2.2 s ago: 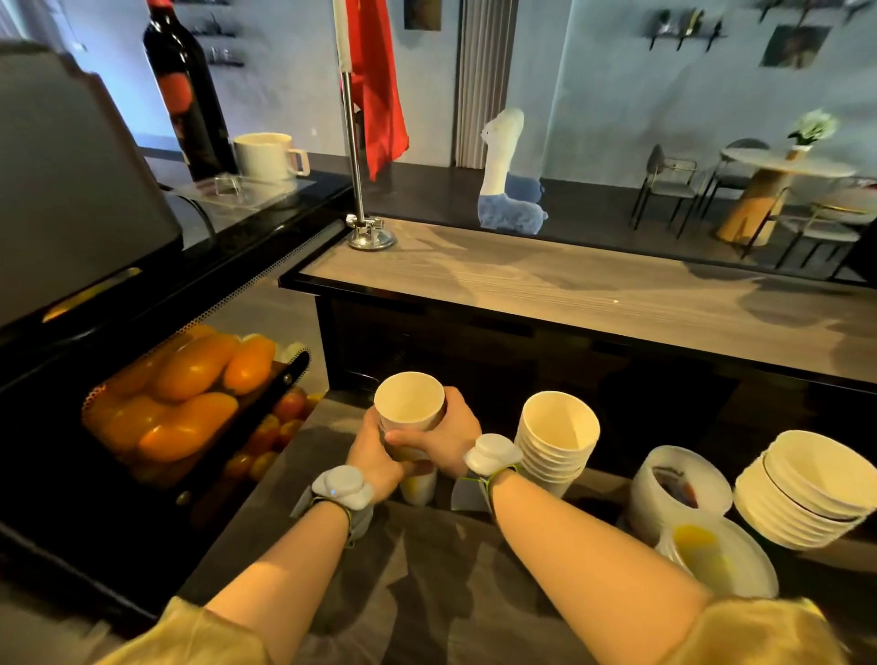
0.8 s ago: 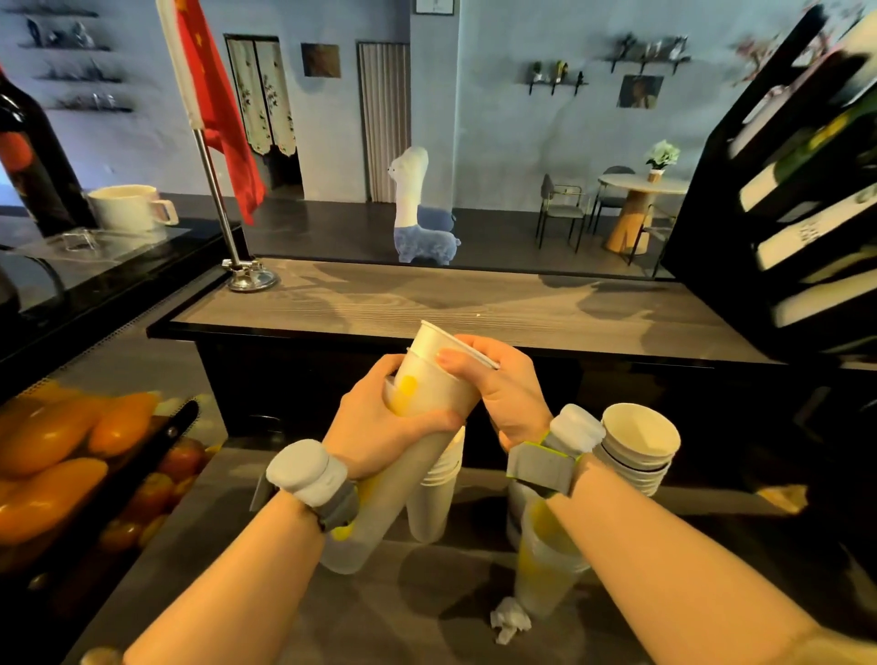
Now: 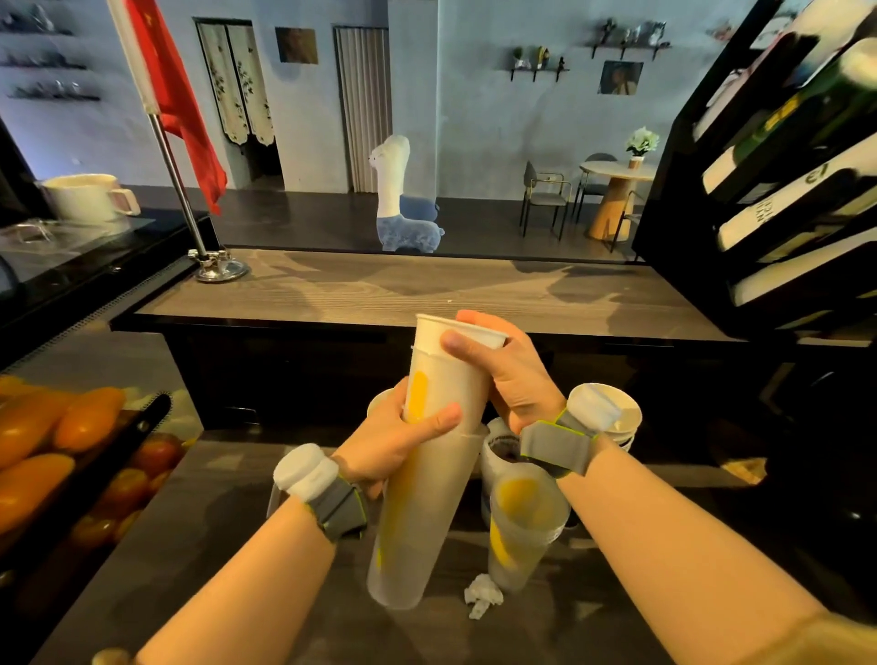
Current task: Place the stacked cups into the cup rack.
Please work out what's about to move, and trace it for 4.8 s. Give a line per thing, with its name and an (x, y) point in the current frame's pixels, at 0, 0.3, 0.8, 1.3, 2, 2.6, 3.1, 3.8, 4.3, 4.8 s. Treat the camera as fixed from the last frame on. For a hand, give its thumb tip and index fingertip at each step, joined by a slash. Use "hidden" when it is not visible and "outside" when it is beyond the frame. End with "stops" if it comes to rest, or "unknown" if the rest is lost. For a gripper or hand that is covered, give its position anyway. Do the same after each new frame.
white paper cup: (449, 370) (451, 381) (452, 407) (449, 425) (495, 379) (522, 293) (415, 369) hidden hidden hidden
tall nested frosted cups with yellow print: (422, 494) (435, 500) (421, 535) (404, 553) (405, 554) (404, 506) (310, 487) (389, 465) (511, 403) (541, 451)
left hand: (473, 425)/(450, 389) (489, 435)/(447, 383) (478, 462)/(460, 419) (470, 485)/(464, 441) (476, 512)/(446, 431) (462, 467)/(439, 406) (363, 435)/(340, 378) (422, 404)/(409, 354) (521, 334)/(485, 278) (547, 441)/(508, 360)
right hand: (440, 338)/(456, 316) (429, 356)/(464, 326) (436, 379)/(464, 352) (437, 391)/(437, 381) (493, 327)/(510, 338) (578, 260)/(567, 255) (429, 349)/(426, 352) (418, 438)/(391, 344) (546, 364)/(533, 345) (561, 437)/(562, 430)

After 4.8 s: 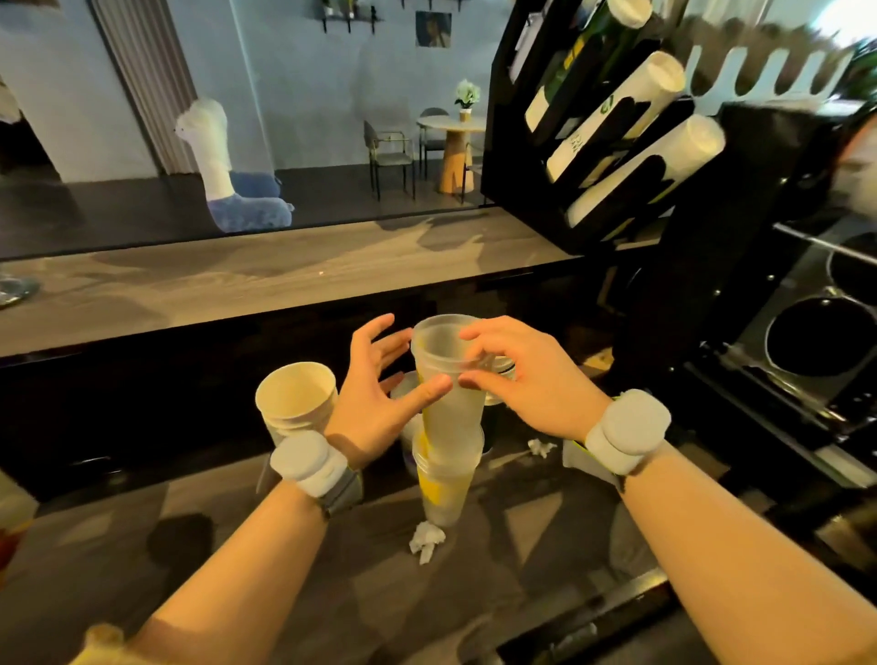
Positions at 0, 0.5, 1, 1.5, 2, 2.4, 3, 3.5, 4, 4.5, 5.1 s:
tall nested frosted cups with yellow print: (448, 391) (440, 438) hidden hidden hidden hidden hidden hidden hidden hidden hidden
stack of frosted cups with yellow print: (445, 480) (445, 480) (443, 465) (492, 425) (622, 377) (736, 211) (837, 31) (747, 87) (658, 149) (661, 149) (673, 148)
stack of dark green paper cups: (499, 384) (499, 384) (499, 384) (499, 384) (499, 384) (499, 384) (499, 384) (499, 384) (499, 384) (499, 384) (518, 373)
left hand: (452, 378)/(397, 315) (439, 455)/(434, 408) (437, 483)/(433, 449) (477, 454)/(454, 440) (549, 392)/(512, 376) (621, 256)/(565, 224) (699, 147)/(697, 143) (654, 116)/(655, 147) (605, 142)/(618, 163) (590, 196)/(586, 201) (529, 376)/(509, 352)
right hand: (463, 372)/(462, 366) (445, 443)/(448, 434) (483, 446)/(491, 410) (541, 468)/(551, 449) (674, 423)/(694, 368) (833, 218)/outside outside (813, 53)/outside (705, 118)/(735, 47) (692, 121)/(745, 36) (553, 305)/(552, 304)

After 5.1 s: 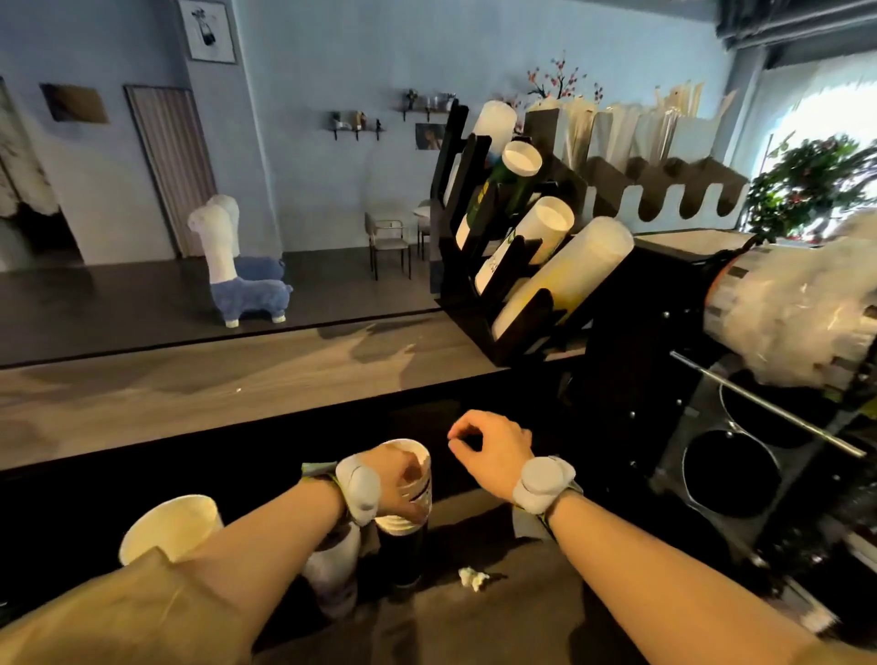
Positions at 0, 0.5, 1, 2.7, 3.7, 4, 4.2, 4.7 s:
stack of dark green paper cups: (403, 514) (433, 526) (427, 473) (558, 38) (524, 145) (512, 158) (514, 155) (510, 166)
left hand: (427, 511)/(416, 479) (416, 521)/(395, 500) (412, 468)/(402, 446) (485, 126)/(487, 125) (489, 158)/(481, 172) (492, 166)/(490, 174) (484, 168)/(489, 174) (366, 321)/(357, 330)
right hand: (451, 434)/(450, 433) (454, 560)/(466, 492) (453, 540)/(477, 469) (566, 2)/outside (524, 119)/(566, 95) (518, 141)/(541, 105) (520, 137)/(547, 94) (358, 276)/(363, 274)

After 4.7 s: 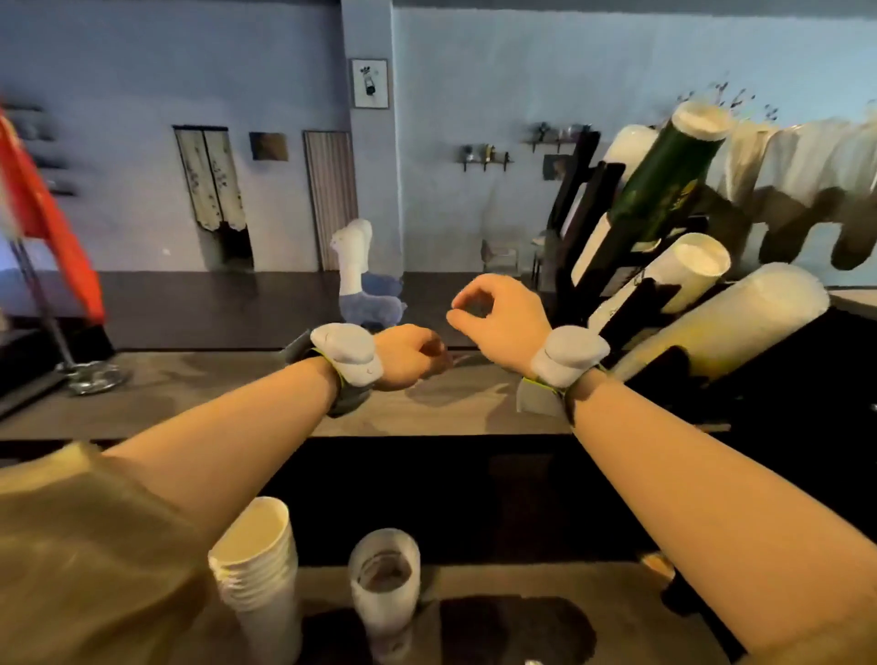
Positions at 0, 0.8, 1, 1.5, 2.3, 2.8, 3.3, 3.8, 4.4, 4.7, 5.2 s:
stack of clear cups with colorful print: (385, 594) (387, 597) (429, 562) (451, 457) (530, 300) (614, 119) (678, 14) (649, 85) (623, 139) (636, 127) (638, 129)
left hand: (457, 354)/(447, 362) (387, 600)/(386, 570) (400, 563)/(376, 545) (416, 460)/(412, 436) (461, 274)/(463, 296) (540, 136)/(537, 173) (612, 84)/(605, 103) (599, 108)/(612, 140) (577, 150)/(582, 165) (563, 152)/(572, 159) (446, 256)/(447, 261)
right hand: (454, 306)/(460, 304) (435, 552)/(439, 548) (453, 582)/(464, 536) (477, 530)/(499, 458) (577, 297)/(624, 266) (661, 73)/(717, 28) outside (660, 42)/outside (662, 96)/(663, 104) (665, 85)/(668, 91) (470, 222)/(471, 231)

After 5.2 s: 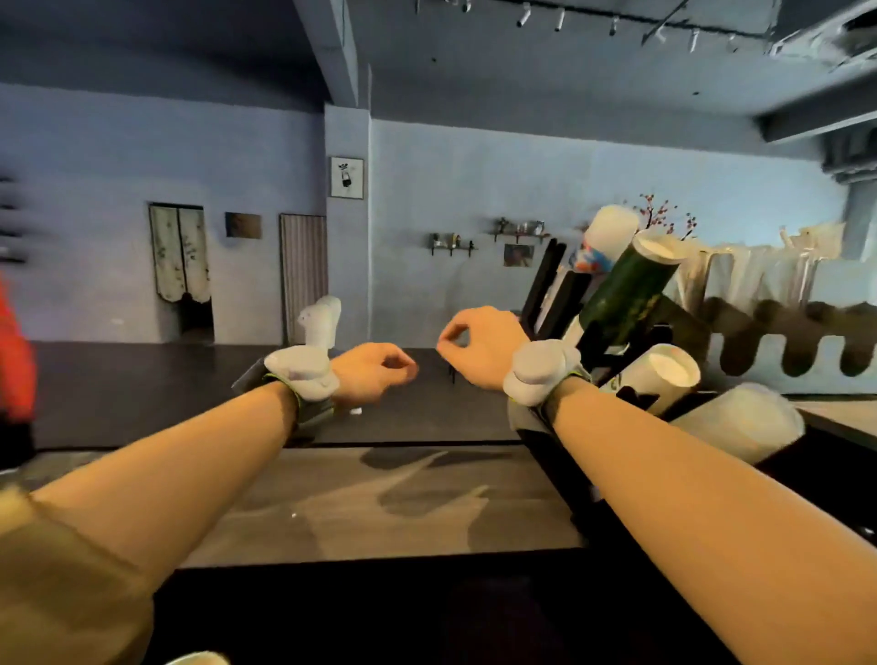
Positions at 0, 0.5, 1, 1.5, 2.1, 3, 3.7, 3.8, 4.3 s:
stack of white paper cups: (200, 660) outside outside outside (394, 617) (585, 343) (735, 299) (730, 302) (674, 336)
left hand: (419, 371)/(419, 374) outside outside outside (343, 581)/(331, 547) (483, 341)/(470, 354) (670, 314)/(659, 343) (660, 313)/(648, 340) (630, 337)/(619, 373)
right hand: (444, 340)/(444, 347) (287, 623)/(287, 628) outside outside outside/(479, 621) (647, 334)/(724, 239) (754, 253)/(832, 155) (749, 255)/(837, 169) (668, 328)/(730, 267)

